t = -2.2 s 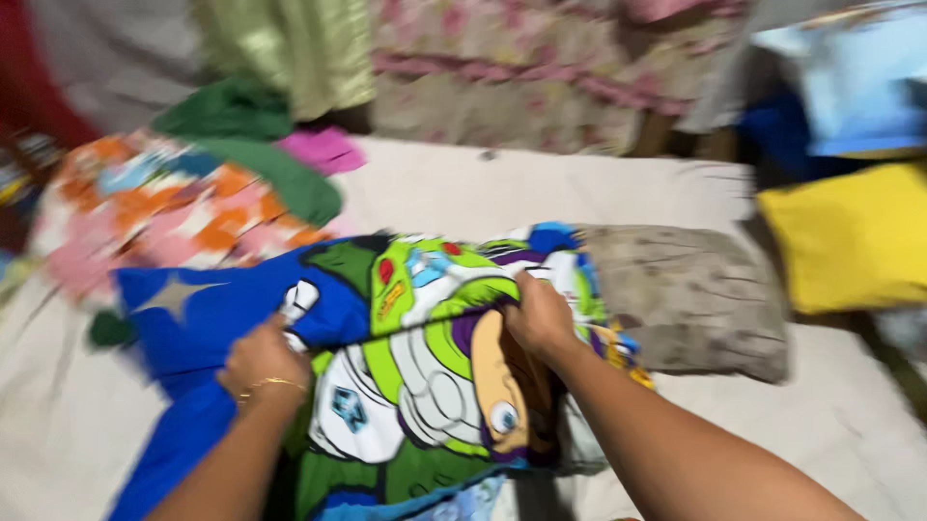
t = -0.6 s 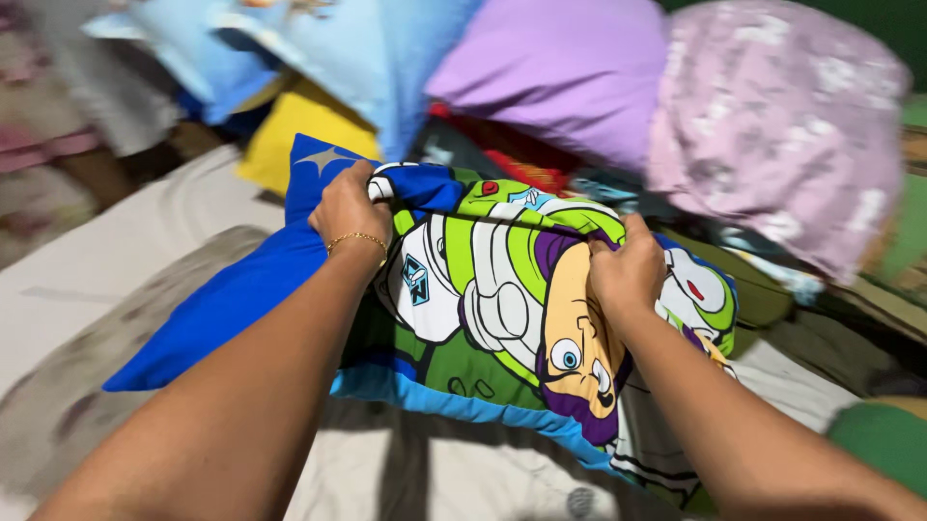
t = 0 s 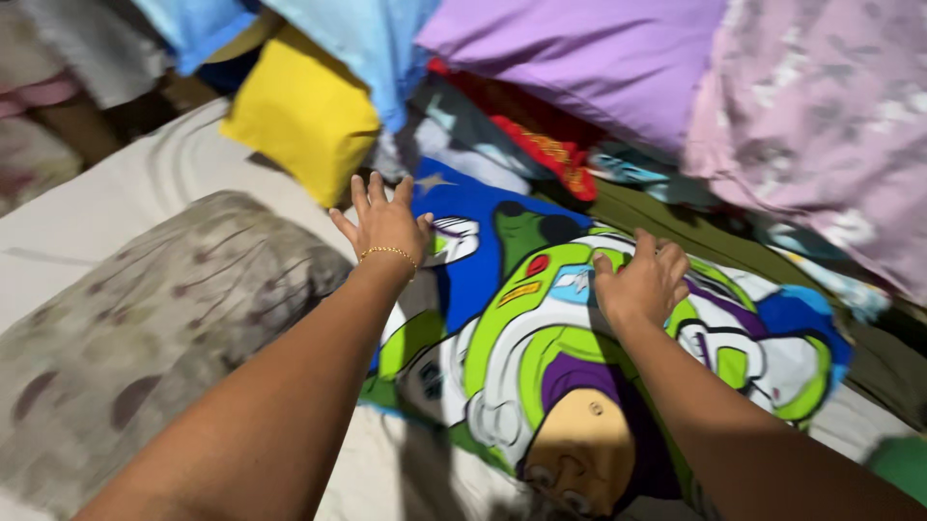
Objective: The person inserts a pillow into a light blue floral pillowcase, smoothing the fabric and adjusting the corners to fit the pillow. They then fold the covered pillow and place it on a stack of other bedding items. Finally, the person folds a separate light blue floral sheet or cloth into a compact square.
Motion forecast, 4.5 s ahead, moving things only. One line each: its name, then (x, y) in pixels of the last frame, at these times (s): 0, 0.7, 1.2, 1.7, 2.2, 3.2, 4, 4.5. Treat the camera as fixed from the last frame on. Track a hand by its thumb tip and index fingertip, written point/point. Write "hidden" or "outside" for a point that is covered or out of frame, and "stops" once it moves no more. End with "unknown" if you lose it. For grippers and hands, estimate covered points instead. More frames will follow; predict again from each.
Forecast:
left hand: (429, 221)/(407, 180) (112, 378)/(46, 345) outside outside outside outside outside outside
right hand: (597, 258)/(639, 232) (311, 282)/(330, 216) (28, 449)/(16, 365) outside (14, 462)/outside outside outside outside

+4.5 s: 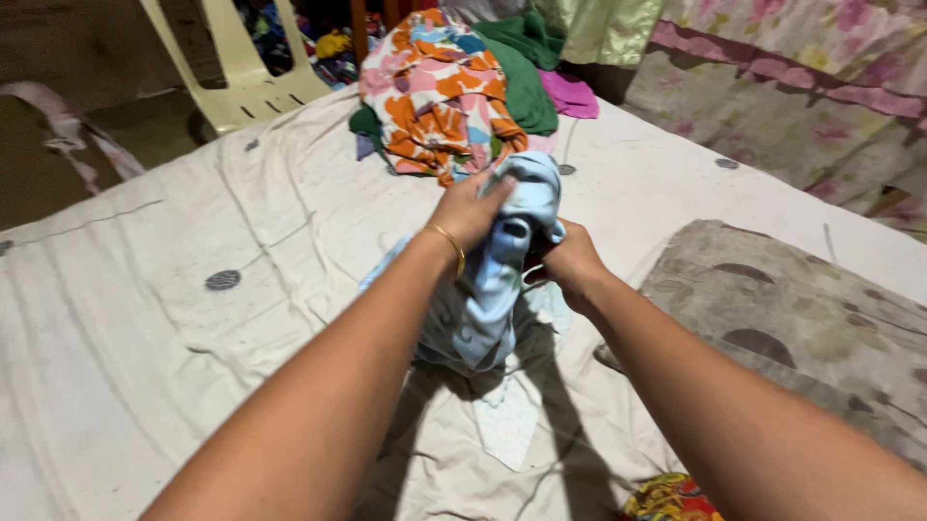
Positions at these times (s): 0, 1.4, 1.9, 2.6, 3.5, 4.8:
light blue floral pillowcase: (485, 282) (360, 267) (389, 259) (376, 275) (372, 280) (370, 280)
gray-brown floral pillow: (782, 340) (782, 340) (782, 340) (782, 340) (809, 331) (736, 350)
left hand: (516, 179)/(510, 167) (461, 251)/(436, 252) (348, 204)/(351, 206) (435, 242)/(408, 239) (434, 241)/(437, 246) (468, 205)/(457, 206)
right hand: (532, 228)/(526, 225) (550, 219)/(537, 223) (529, 277)/(537, 268) (589, 264)/(612, 242) (668, 265)/(662, 234) (557, 296)/(561, 279)

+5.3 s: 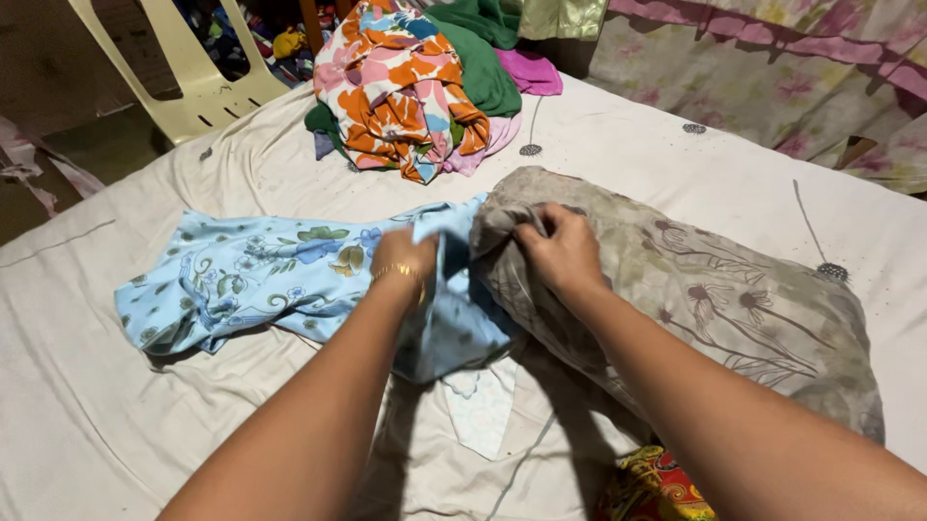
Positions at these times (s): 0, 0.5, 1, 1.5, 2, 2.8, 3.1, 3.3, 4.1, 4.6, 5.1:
light blue floral pillowcase: (319, 275) (318, 275) (321, 286) (309, 286) (275, 282) (287, 283) (280, 283) (332, 248) (323, 263) (287, 274) (299, 259)
gray-brown floral pillow: (681, 304) (685, 301) (670, 310) (656, 307) (621, 310) (660, 320) (668, 317) (677, 314) (633, 299) (613, 294) (569, 307)
left hand: (438, 236)/(419, 239) (522, 192)/(504, 204) (487, 234)/(437, 227) (481, 286)/(477, 271) (430, 294)/(413, 285) (442, 268)/(424, 259) (473, 134)/(459, 141) (574, 118)/(563, 121) (455, 290)/(440, 250) (413, 276)/(399, 247) (445, 254)/(439, 232)
right hand: (522, 229)/(531, 228) (504, 243)/(497, 236) (539, 278)/(589, 209) (539, 268)/(553, 243) (497, 252)/(514, 217) (522, 256)/(524, 222) (507, 255)/(508, 214) (501, 244)/(503, 205) (532, 385)/(494, 287) (533, 240)/(535, 217) (450, 269)/(445, 238)

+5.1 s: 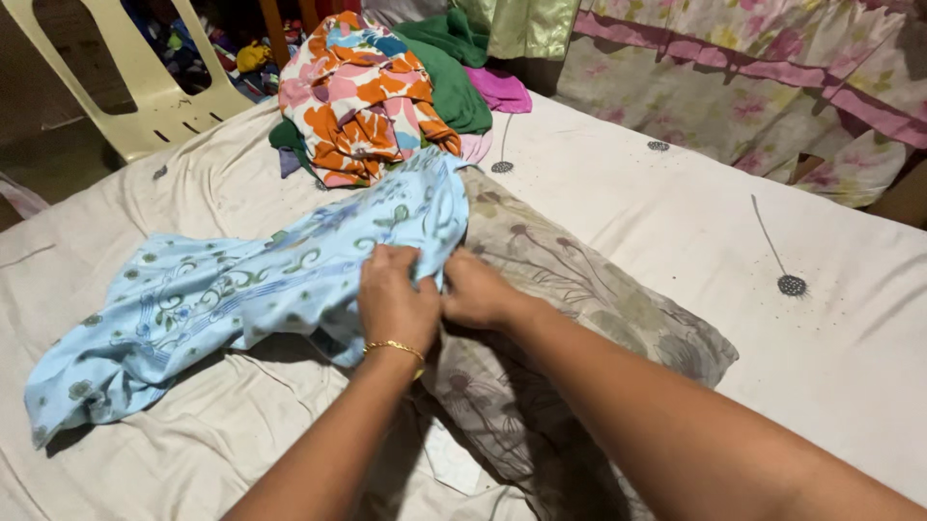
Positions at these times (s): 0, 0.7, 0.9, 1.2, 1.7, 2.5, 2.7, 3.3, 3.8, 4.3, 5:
light blue floral pillowcase: (268, 289) (279, 286) (279, 285) (258, 311) (233, 319) (277, 297) (246, 312) (263, 271) (282, 287) (274, 290) (246, 272)
gray-brown floral pillow: (550, 333) (530, 334) (527, 330) (538, 286) (502, 293) (508, 302) (496, 286) (540, 305) (527, 304) (523, 301) (511, 284)
left hand: (422, 280)/(416, 257) (393, 348)/(399, 330) (392, 352)/(396, 337) (419, 375)/(401, 356) (339, 204)/(268, 182) (412, 181)/(409, 160) (363, 186)/(332, 181) (492, 170)/(501, 144) (407, 294)/(373, 248) (392, 314)/(375, 269) (330, 302)/(300, 282)
right hand: (427, 295)/(421, 263) (547, 295)/(606, 251) (542, 295)/(568, 273) (505, 211)/(512, 181) (490, 280)/(489, 231) (457, 262)/(486, 209) (417, 283)/(437, 190) (382, 250)/(377, 235) (467, 268)/(473, 231) (457, 417)/(429, 309) (466, 236)/(475, 209)

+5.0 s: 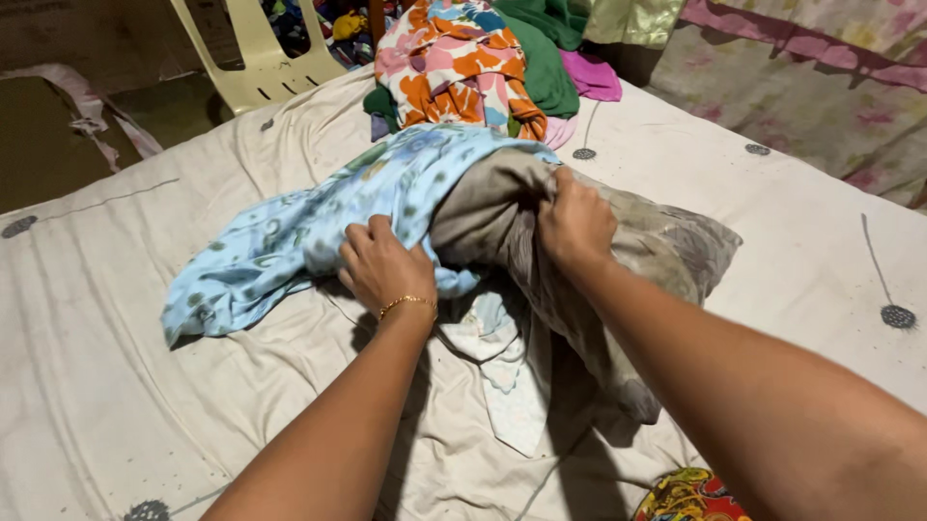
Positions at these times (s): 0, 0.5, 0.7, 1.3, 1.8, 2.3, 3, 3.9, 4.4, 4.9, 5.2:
light blue floral pillowcase: (340, 210) (342, 219) (338, 219) (338, 226) (356, 236) (364, 239) (348, 244) (364, 242) (327, 204) (310, 202) (348, 186)
gray-brown floral pillow: (579, 260) (580, 268) (575, 260) (569, 264) (571, 296) (569, 306) (550, 280) (562, 320) (549, 195) (569, 209) (598, 212)
left hand: (409, 250)/(384, 227) (433, 257)/(389, 241) (406, 253)/(394, 241) (488, 167)/(476, 150) (492, 252)/(477, 222) (481, 288)/(457, 243) (438, 304)/(439, 301) (462, 307)/(449, 301) (445, 159)/(396, 107) (423, 122)/(400, 118) (615, 70)/(615, 50)
right hand: (542, 207)/(555, 182) (511, 254)/(536, 184) (517, 329)/(528, 226) (529, 206)/(528, 187) (502, 292)/(514, 241) (559, 288)/(620, 236) (575, 214)/(622, 152) (555, 259)/(585, 246) (530, 155)/(526, 127) (545, 175)/(527, 138) (533, 167)/(539, 148)

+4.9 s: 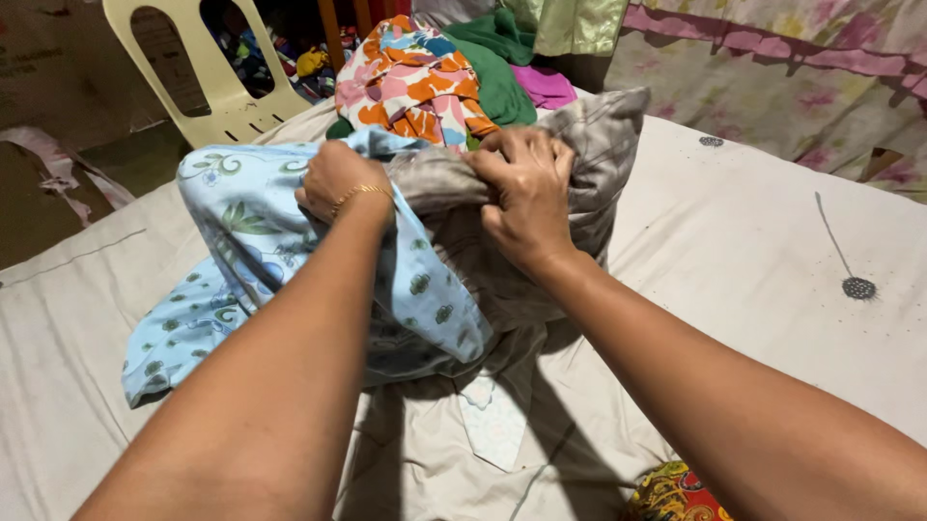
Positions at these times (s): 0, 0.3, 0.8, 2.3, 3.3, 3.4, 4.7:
light blue floral pillowcase: (268, 246) (304, 226) (313, 251) (319, 252) (319, 276) (316, 276) (330, 157)
gray-brown floral pillow: (521, 232) (556, 228) (526, 221) (524, 259) (532, 329) (528, 329) (503, 220)
left hand: (376, 154)/(353, 153) (556, 89)/(555, 70) (423, 247)/(412, 237) (490, 234)/(467, 236) (393, 256)/(374, 259) (386, 234)/(375, 222) (285, 118)/(269, 92)
right hand: (495, 200)/(472, 166) (487, 191)/(492, 171) (487, 284)/(494, 221) (456, 306)/(444, 279) (482, 290)/(532, 203) (483, 290)/(531, 204) (487, 142)/(478, 108)

